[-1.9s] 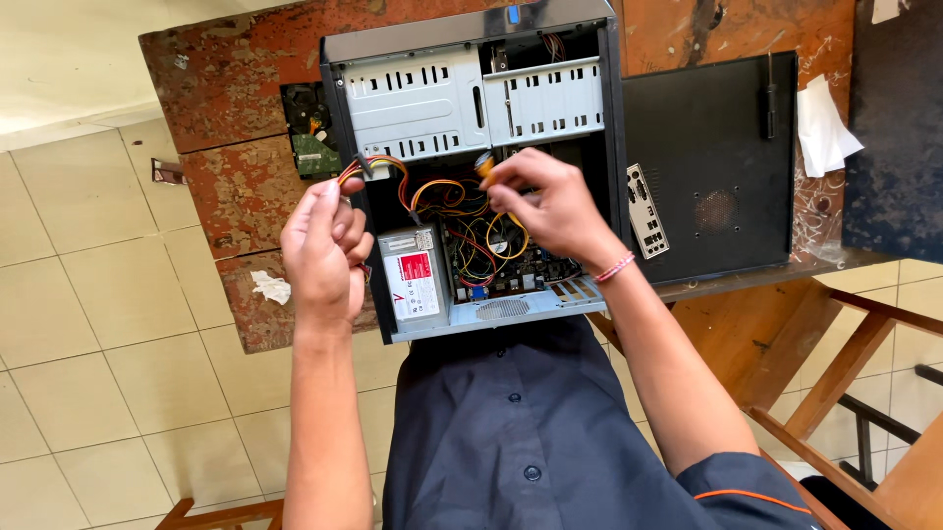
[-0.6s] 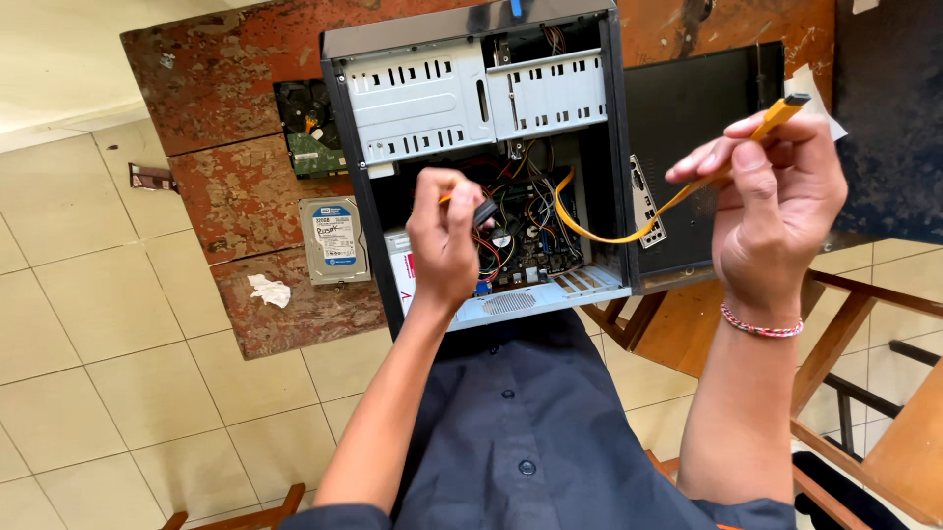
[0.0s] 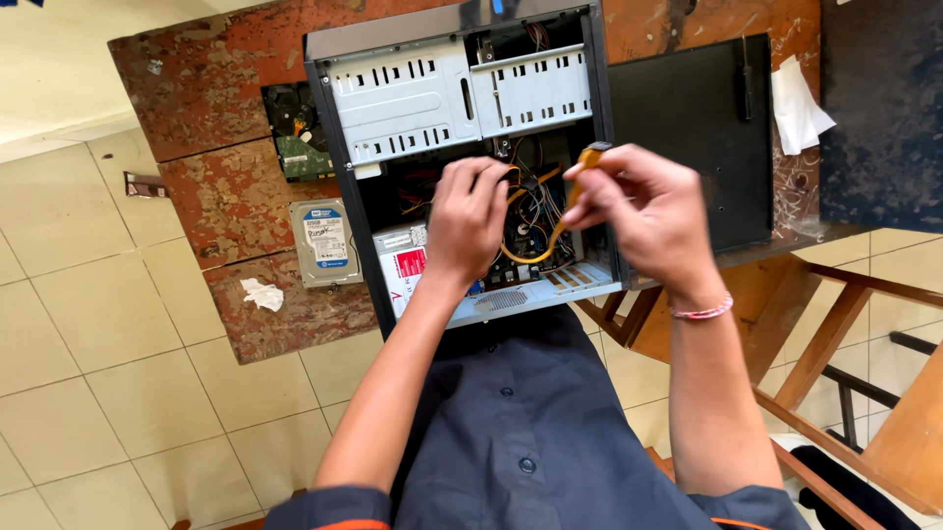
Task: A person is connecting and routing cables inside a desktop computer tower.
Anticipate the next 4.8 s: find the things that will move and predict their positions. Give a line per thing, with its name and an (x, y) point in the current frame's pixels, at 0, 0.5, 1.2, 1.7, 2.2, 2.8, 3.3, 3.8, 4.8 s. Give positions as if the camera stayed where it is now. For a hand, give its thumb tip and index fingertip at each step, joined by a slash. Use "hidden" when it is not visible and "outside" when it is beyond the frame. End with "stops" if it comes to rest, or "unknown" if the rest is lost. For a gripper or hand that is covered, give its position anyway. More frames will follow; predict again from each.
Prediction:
yellow SATA data cable: (550, 247) (459, 266) (450, 259) (480, 268) (519, 259) (513, 201) (485, 235) (517, 216) (662, 163)
multicolored power cable with black connectors: (505, 180) (420, 200) (420, 200) hidden hidden hidden hidden hidden (451, 211)
bunch of thin front-panel wires: (547, 206) (540, 217) (543, 219) (546, 221) (545, 205) (558, 210) hidden hidden (558, 185)
left hand: (507, 186)/(507, 170) (404, 229)/(410, 218) (387, 212)/(385, 203) (427, 214)/(414, 179) (500, 236)/(490, 233) (517, 238)/(518, 229) (469, 248)/(432, 244) (499, 234)/(475, 214) (460, 200)/(462, 185)
right hand: (584, 170)/(572, 171) (532, 249)/(523, 247) (556, 271)/(557, 269) (572, 269)/(563, 269) (548, 227)/(560, 205) (526, 254)/(523, 235) (534, 221)/(522, 195) (533, 218)/(533, 219) (666, 136)/(646, 143)

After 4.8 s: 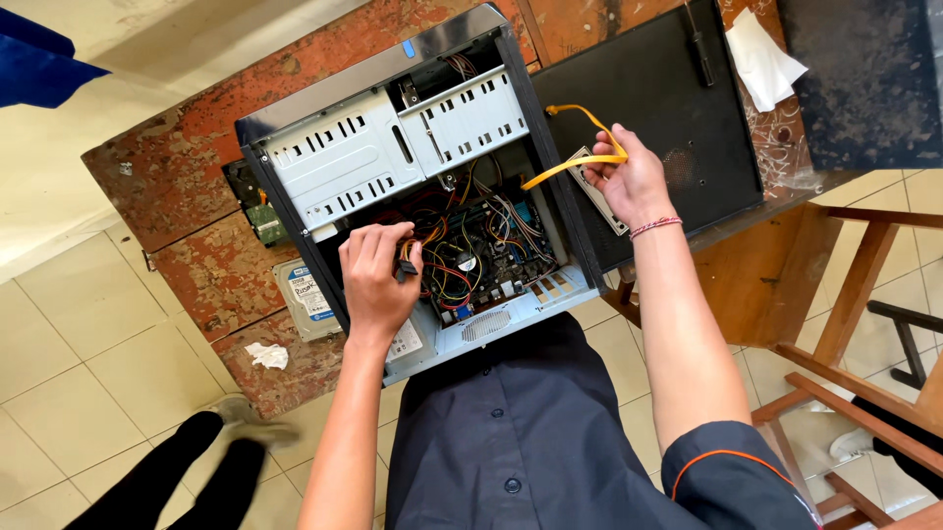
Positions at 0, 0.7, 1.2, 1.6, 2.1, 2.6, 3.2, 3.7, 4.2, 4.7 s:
yellow SATA data cable: (616, 158) (618, 191) stops
multicolored power cable with black connectors: (408, 253) (370, 255) (283, 234) (321, 261) (330, 260) stops
bunch of thin front-panel wires: (516, 224) (516, 224) (516, 224) (502, 224) (494, 214) (493, 203) (478, 216) (457, 213) stops
left hand: (414, 241)/(411, 228) (361, 262)/(359, 256) (245, 247)/(232, 228) (280, 261)/(264, 247) (455, 250)/(462, 235) (468, 232)/(478, 211) (480, 224)/(485, 235) (449, 216)/(460, 220) stops
right hand: (618, 126)/(600, 137) (429, 231)/(413, 209) (470, 248)/(454, 227) (515, 261)/(512, 245) (507, 230)/(515, 205) (499, 226)/(504, 220) (489, 273)/(487, 262) (504, 235)/(512, 209) (519, 240)/(515, 232) (505, 222)/(507, 217)

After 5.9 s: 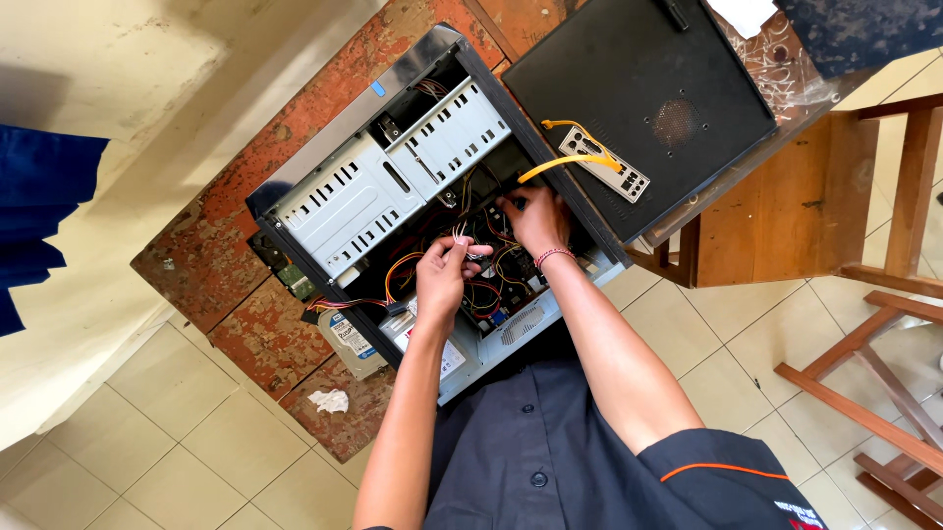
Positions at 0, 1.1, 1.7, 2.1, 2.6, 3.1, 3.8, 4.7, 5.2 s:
bunch of thin front-panel wires: (460, 231) (479, 222) (499, 216) (507, 212) (520, 197) (512, 203) (512, 197) (511, 200) (508, 221)
left hand: (462, 240)/(471, 241) (484, 235)/(488, 231) (502, 240)/(521, 220) (507, 246)/(512, 228) (515, 221)/(523, 200) (514, 223)/(519, 208) (504, 224)/(518, 205) (506, 225)/(516, 204) (495, 221)/(510, 205)
right hand: (502, 201)/(505, 201) (533, 245)/(532, 239) (527, 218)/(535, 205) (540, 213)/(546, 207) (539, 204)/(547, 199) (536, 195)/(541, 191) (538, 193)/(536, 184) (534, 190)/(535, 183) (539, 220)/(537, 203)

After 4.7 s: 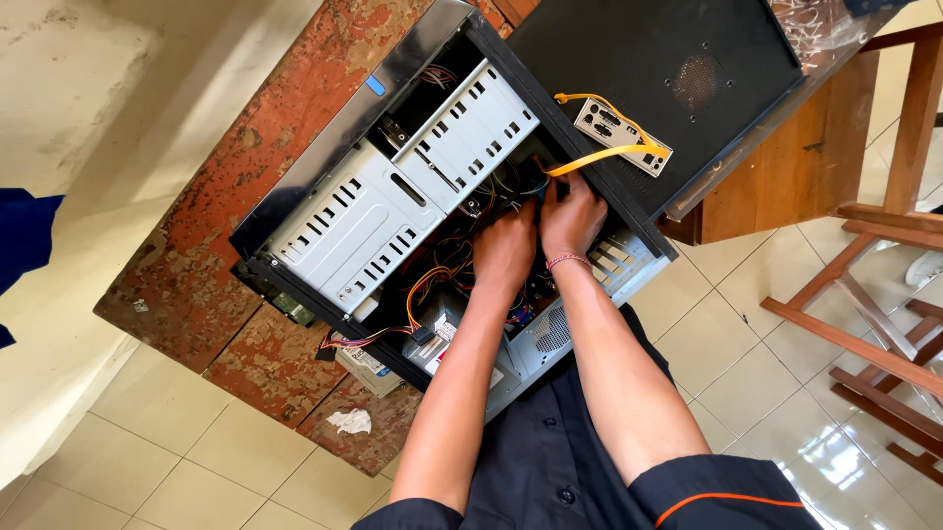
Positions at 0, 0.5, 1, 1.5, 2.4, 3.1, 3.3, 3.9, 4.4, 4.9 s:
bunch of thin front-panel wires: (528, 191) (532, 221) (529, 221) (524, 231) (534, 217) (544, 208) (542, 193) stops
left hand: (526, 223)/(535, 197) (522, 226)/(534, 203) (523, 223)/(530, 198) (514, 227)/(526, 216) (541, 242)/(540, 236) (539, 239)/(538, 216) (544, 226)/(532, 187) (534, 219)/(529, 180) stops
right hand: (550, 176)/(551, 170) (564, 214)/(560, 196) (555, 246)/(555, 218) (543, 247)/(537, 241) (546, 242)/(542, 234) (547, 227)/(551, 219) (548, 201)/(552, 195) (553, 183)/(556, 179) stops

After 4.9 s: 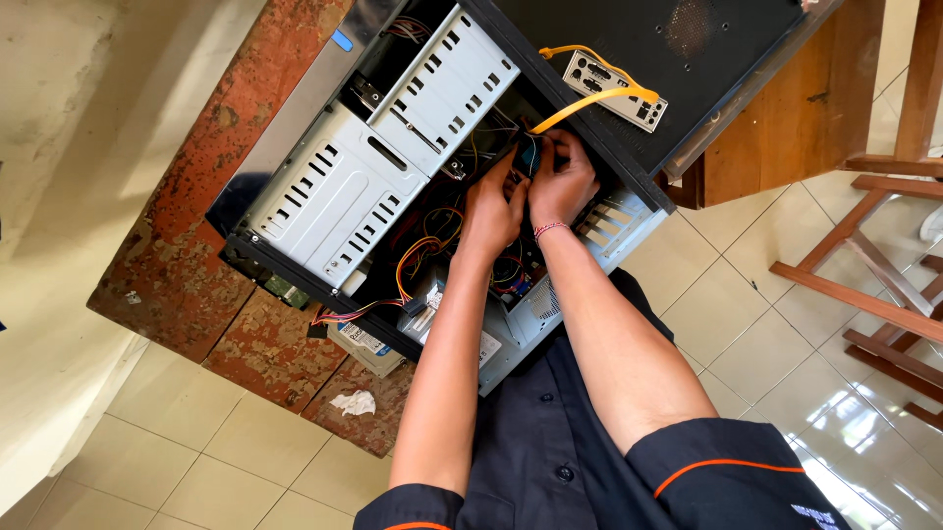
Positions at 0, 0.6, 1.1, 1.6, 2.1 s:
right hand: (544, 139)/(545, 135) (538, 141)/(542, 136) (547, 154)/(544, 152) (537, 181)/(529, 166) (545, 153)/(547, 144)

